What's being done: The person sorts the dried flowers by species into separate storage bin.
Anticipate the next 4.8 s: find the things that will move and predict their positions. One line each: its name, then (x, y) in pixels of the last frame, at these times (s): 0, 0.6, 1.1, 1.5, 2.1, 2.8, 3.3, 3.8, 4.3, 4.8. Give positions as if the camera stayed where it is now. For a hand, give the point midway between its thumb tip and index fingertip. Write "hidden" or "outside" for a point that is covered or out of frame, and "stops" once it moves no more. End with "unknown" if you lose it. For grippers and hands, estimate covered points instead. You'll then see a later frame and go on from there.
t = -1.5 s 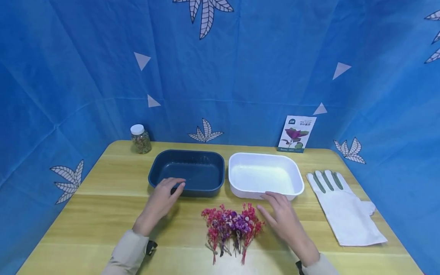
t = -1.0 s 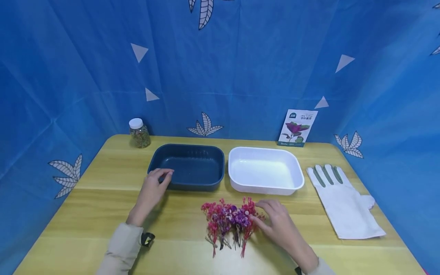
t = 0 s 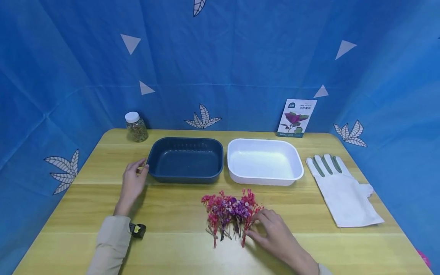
bright purple dried flower sprig: (239, 209) (239, 209) (237, 210) (237, 209) (238, 209) (241, 205) (244, 203) (247, 200) (241, 187) (227, 164)
right hand: (249, 225) (242, 224) (239, 226) (239, 224) (240, 225) (245, 221) (249, 220) (253, 217) (246, 205) (233, 179)

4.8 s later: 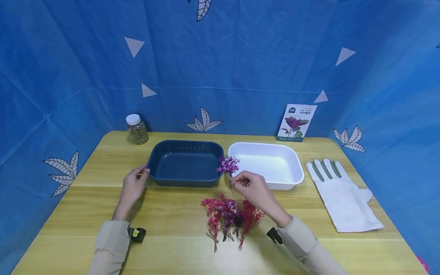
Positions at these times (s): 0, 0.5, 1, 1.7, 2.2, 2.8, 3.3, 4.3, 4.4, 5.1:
bright purple dried flower sprig: (228, 167) (210, 153) (195, 162) (201, 164) stops
right hand: (234, 183) (216, 168) (204, 159) (217, 163) (229, 182) (235, 212) (230, 221) (227, 228) stops

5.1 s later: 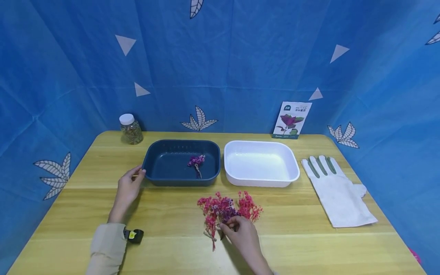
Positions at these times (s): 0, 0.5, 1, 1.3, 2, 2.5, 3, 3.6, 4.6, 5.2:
purple and pale pink dried flower sprig: (225, 212) (227, 212) (230, 212) (231, 212) (233, 213) (234, 206) (227, 177) (203, 151) (178, 162) (167, 173)
right hand: (224, 225) (226, 225) (229, 226) (230, 226) (231, 228) (231, 217) (230, 189) (209, 164) (189, 166) (191, 164)

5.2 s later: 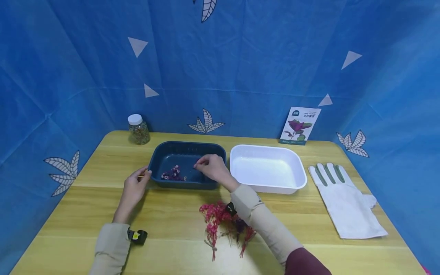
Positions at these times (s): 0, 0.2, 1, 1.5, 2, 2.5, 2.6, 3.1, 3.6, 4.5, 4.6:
right hand: (197, 166) (198, 166) (222, 177) (233, 203) (237, 218) (238, 227) (238, 227) (240, 232) (240, 235) (247, 235) (247, 234)

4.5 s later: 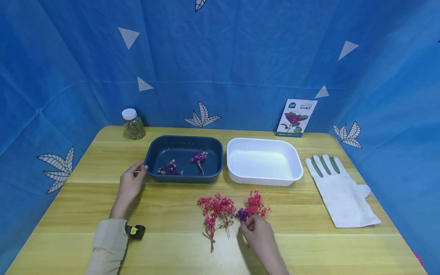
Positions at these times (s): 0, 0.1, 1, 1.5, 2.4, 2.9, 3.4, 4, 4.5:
small dark purple dried flower sprig: (242, 215) (243, 216) (246, 217) (241, 221) (242, 221) (243, 221) (248, 214) (244, 213) (244, 205)
right hand: (244, 227) (245, 226) (255, 225) (249, 229) (246, 232) (249, 230) (253, 224) (254, 221) (253, 211)

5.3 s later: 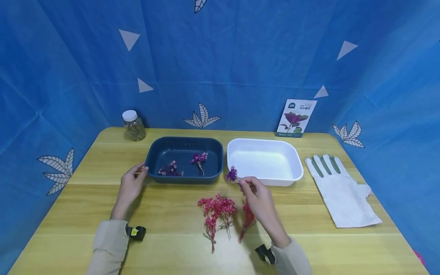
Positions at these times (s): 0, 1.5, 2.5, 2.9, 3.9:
small dark purple dried flower sprig: (232, 176) (186, 167) stops
left hand: (148, 163) (148, 163) (148, 164) (148, 163) (165, 162)
right hand: (241, 182) (203, 157) (244, 151) (264, 154) (308, 170)

